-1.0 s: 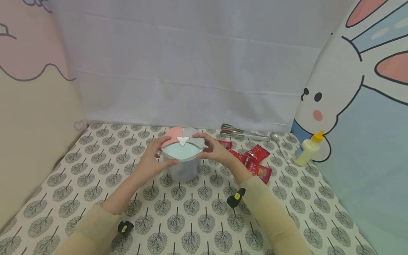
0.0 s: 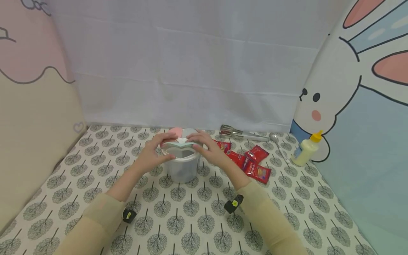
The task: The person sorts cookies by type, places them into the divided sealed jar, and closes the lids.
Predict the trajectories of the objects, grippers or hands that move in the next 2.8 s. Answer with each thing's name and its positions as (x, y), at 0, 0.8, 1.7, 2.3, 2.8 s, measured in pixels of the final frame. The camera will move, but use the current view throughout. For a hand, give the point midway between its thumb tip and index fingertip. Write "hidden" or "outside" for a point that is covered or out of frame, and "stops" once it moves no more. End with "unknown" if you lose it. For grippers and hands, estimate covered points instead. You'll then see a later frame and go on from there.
red cookie packet: (237, 159) (237, 159) (233, 158) (231, 152) (221, 134)
right hand: (189, 144) (208, 134) (228, 152) (225, 150) (218, 132)

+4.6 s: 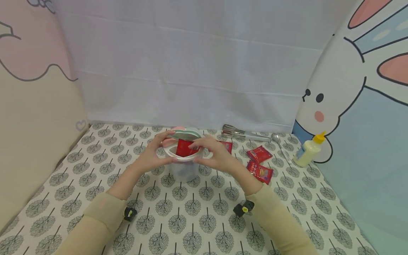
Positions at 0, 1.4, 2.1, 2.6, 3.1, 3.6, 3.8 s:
red cookie packet: (187, 149) (185, 166) stops
red cookie packet: (225, 147) (220, 146) (219, 148) (225, 150) (230, 134) (227, 126) (221, 125)
right hand: (190, 155) (219, 141) (217, 143) (222, 145) (225, 133) (222, 126) (217, 126)

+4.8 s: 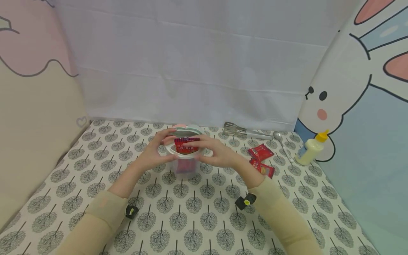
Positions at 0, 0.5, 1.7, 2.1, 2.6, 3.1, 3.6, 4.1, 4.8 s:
red cookie packet: (187, 147) (186, 155) (187, 165) stops
red cookie packet: (263, 169) (263, 169) (260, 170) (260, 170) (261, 171) (258, 164) (246, 148) (225, 137) (192, 135)
right hand: (188, 151) (187, 158) (246, 158) (253, 164) (252, 168) (251, 162) (242, 147) (228, 136) (197, 135)

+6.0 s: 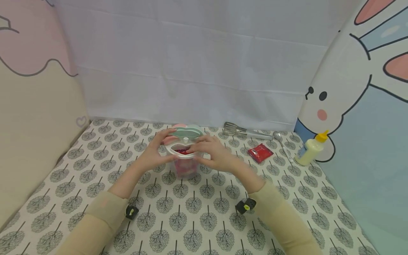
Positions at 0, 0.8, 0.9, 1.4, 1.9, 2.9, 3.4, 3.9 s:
red cookie packet: (260, 153) (260, 153) (260, 153) (260, 154) (261, 153) (255, 143) (246, 133) (229, 128)
right hand: (189, 155) (224, 143) (237, 140) (259, 143) (261, 149) (255, 143) (247, 133) (230, 130)

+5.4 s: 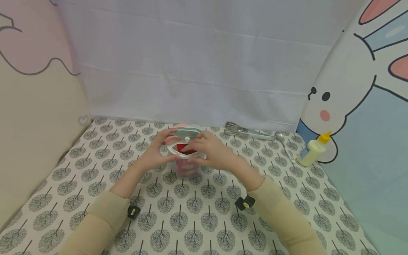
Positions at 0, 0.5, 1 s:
red cookie packet: (186, 152) (186, 162) (188, 161)
right hand: (185, 157) (181, 161) (198, 145)

